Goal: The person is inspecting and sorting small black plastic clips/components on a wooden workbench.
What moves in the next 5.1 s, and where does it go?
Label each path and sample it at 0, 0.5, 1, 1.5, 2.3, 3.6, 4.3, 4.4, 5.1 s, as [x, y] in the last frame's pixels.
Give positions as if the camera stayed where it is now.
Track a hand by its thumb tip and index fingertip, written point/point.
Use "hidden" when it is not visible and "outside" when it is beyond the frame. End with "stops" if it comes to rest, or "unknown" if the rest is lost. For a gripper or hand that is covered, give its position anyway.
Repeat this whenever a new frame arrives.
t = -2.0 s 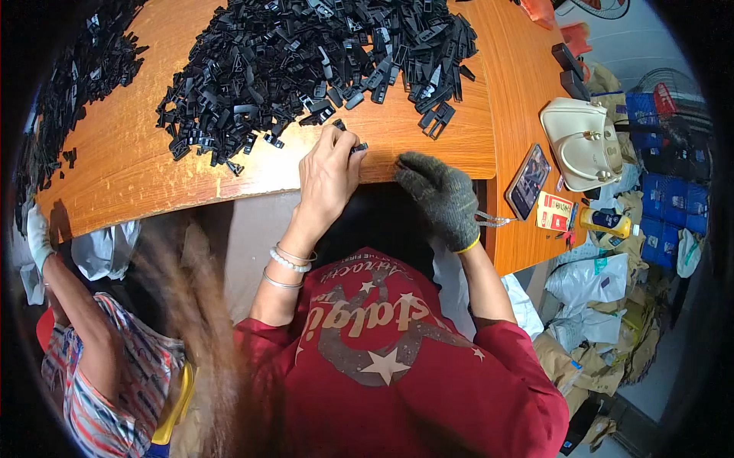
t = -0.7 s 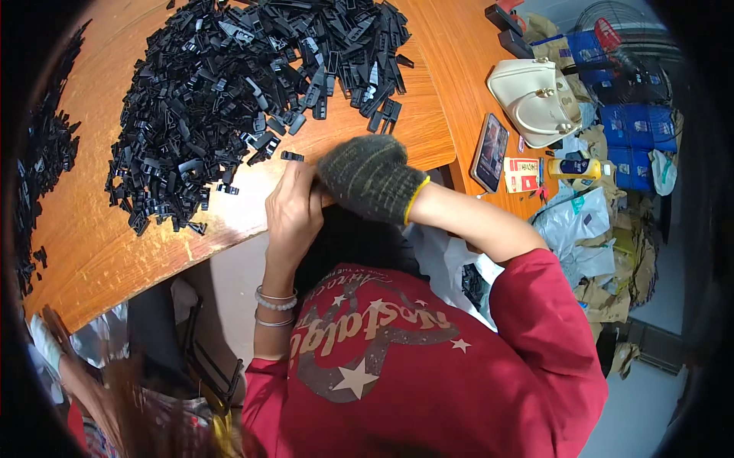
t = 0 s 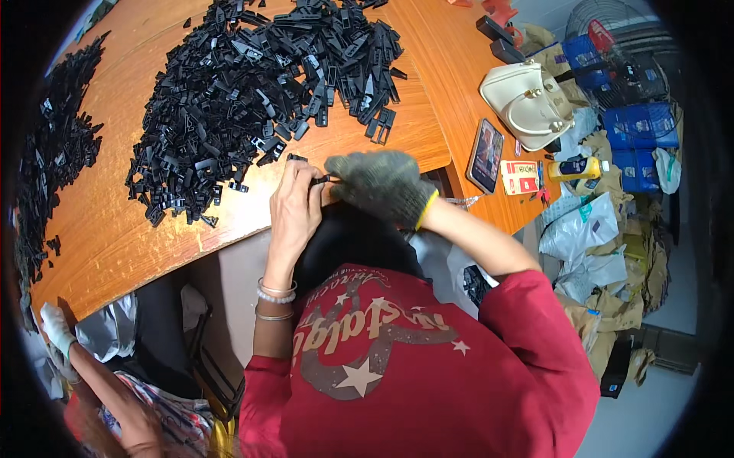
black plastic clip body: [333, 179] [373, 191] [405, 196] hidden hidden hidden hidden hidden hidden
small black plastic clip insert: [318, 180] [354, 194] [388, 195] hidden hidden hidden hidden hidden hidden
black plastic clip body: [387, 119] [387, 119] [387, 119] [390, 120] [389, 165] hidden [344, 177] [342, 177] [371, 194]
small black plastic clip insert: [297, 159] [297, 159] [297, 159] [297, 159] [297, 159] [334, 182] [335, 181] [331, 179] [355, 198]
left hand: [320, 184]/[318, 175] [340, 189]/[350, 186] [380, 185]/[375, 183] [377, 139]/[375, 138] [354, 180]/[356, 173] [332, 186]/[331, 179] [331, 186]/[331, 179] [328, 185]/[327, 178] [345, 190]/[353, 192]
right hand: [338, 191]/[339, 174] [377, 206]/[360, 180] [418, 208]/[415, 189] [488, 261]/[493, 255] [395, 173]/[395, 144] [345, 190]/[348, 174] [342, 190]/[350, 179] [343, 195]/[350, 183] [372, 206]/[358, 184]

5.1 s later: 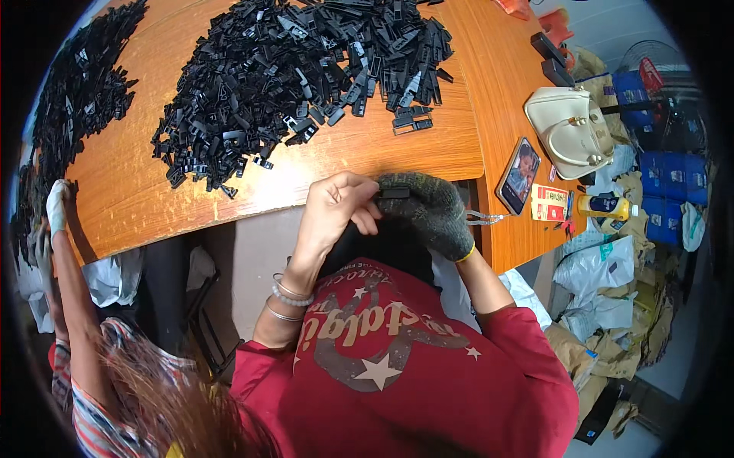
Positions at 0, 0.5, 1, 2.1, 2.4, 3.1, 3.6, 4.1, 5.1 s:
black plastic clip body: [414, 127] [418, 126] [424, 166] [378, 173] [372, 171] [371, 172] [371, 173] [410, 182] hidden
small black plastic clip insert: hidden hidden hidden [350, 168] [355, 170] [352, 173] [343, 173] [395, 183] hidden
black plastic clip body: hidden hidden [412, 120] [412, 120] [412, 120] [412, 120] [412, 120] [412, 120] [404, 155]
left hand: [370, 185]/[378, 187] [405, 147]/[404, 144] [402, 172]/[400, 177] [347, 173]/[344, 164] [351, 176]/[350, 163] [355, 179]/[350, 167] [348, 180]/[341, 171] [390, 180]/[389, 178] [389, 195]/[392, 181]
right hand: [395, 205]/[384, 181] [513, 267]/[519, 256] [448, 188]/[447, 160] [389, 187]/[386, 165] [380, 182]/[379, 164] [359, 183]/[365, 169] [381, 182]/[374, 165] [413, 195]/[400, 170] [400, 180]/[401, 153]

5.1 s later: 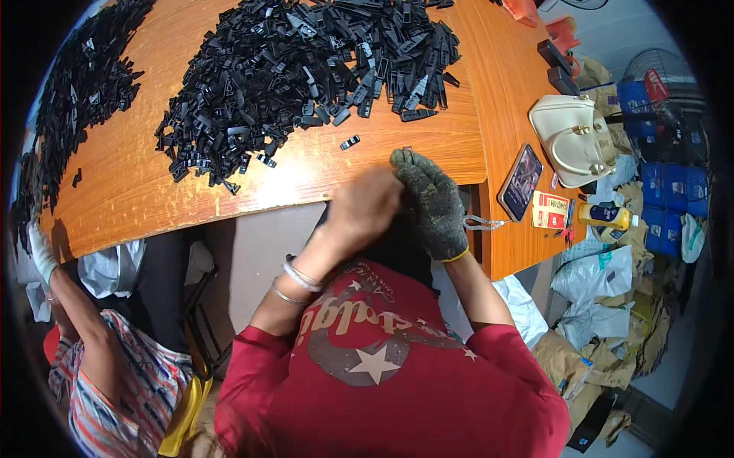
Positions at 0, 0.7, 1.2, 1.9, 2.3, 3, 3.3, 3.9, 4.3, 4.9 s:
black plastic clip body: [406, 158] [384, 162] [374, 161] [371, 164] [369, 166] [415, 200] hidden hidden hidden hidden
small black plastic clip insert: [350, 142] [354, 160] [354, 158] [347, 164] [342, 168] [400, 201] hidden hidden hidden hidden
left hand: [389, 197]/[392, 183] [355, 162]/[345, 158] [356, 163]/[348, 157] [346, 168]/[345, 158] [342, 171]/[346, 162] [384, 183]/[386, 173] [381, 178]/[382, 179] [386, 182]/[392, 155] [405, 158]/[424, 137] [392, 179]/[415, 156]
right hand: [401, 182]/[402, 155] [390, 176]/[388, 154] [381, 173]/[377, 156] [357, 183]/[367, 171] [385, 174]/[374, 155] [431, 216]/[430, 195] [521, 291]/[523, 282] [431, 6]/outside outside [366, 35]/[345, 24]

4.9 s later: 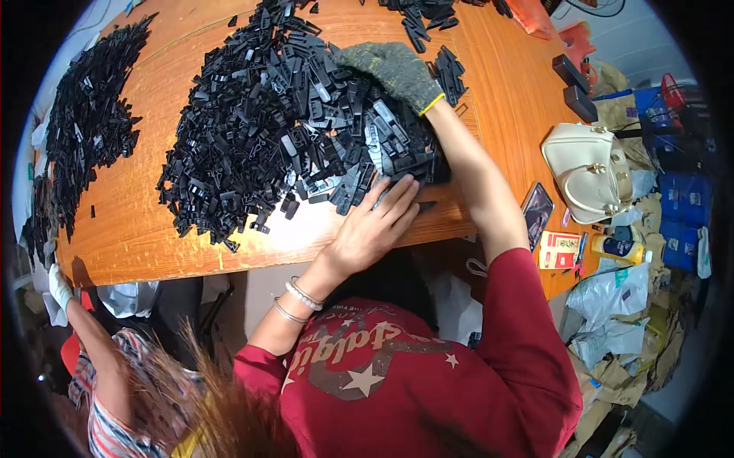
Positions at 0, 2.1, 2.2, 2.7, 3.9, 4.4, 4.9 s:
pile of black plastic clips: [300, 132] [295, 144] stops
black plastic clip body: hidden hidden hidden [373, 222] [334, 241] [345, 250] [359, 260]
small black plastic clip insert: hidden hidden hidden hidden [326, 243] [327, 253] [329, 265]
left hand: [392, 228]/[416, 205] [364, 167]/[355, 155] [364, 171]/[354, 158] [302, 213]/[289, 209] [321, 247]/[318, 235] [324, 245]/[319, 237] [311, 266]/[322, 254]
right hand: [363, 68]/[338, 58] [389, 225]/[383, 200] [390, 226]/[384, 200] [388, 225]/[384, 201] [333, 253]/[344, 241] [333, 246]/[341, 238] [358, 277]/[342, 252]

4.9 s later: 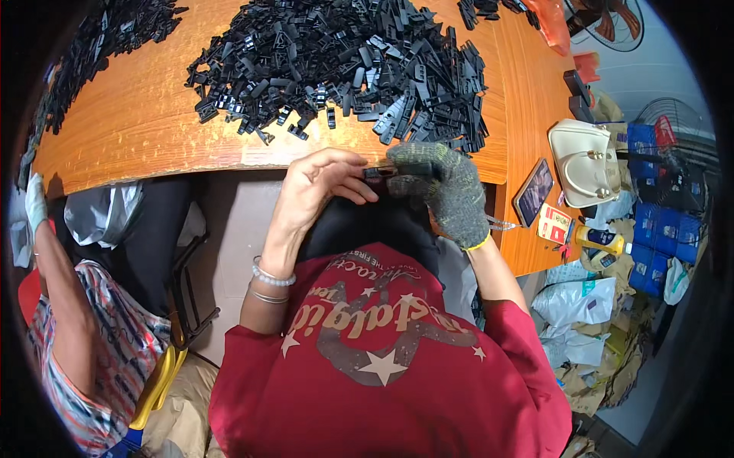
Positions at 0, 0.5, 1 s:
black plastic clip body: [407, 169] [420, 180] hidden
small black plastic clip insert: [372, 173] [400, 180] hidden
left hand: [353, 170]/[365, 162] [393, 175]/[393, 173] [385, 121]/[375, 121]
right hand: [401, 188]/[393, 158] [410, 196]/[408, 168] [512, 290]/[517, 287]

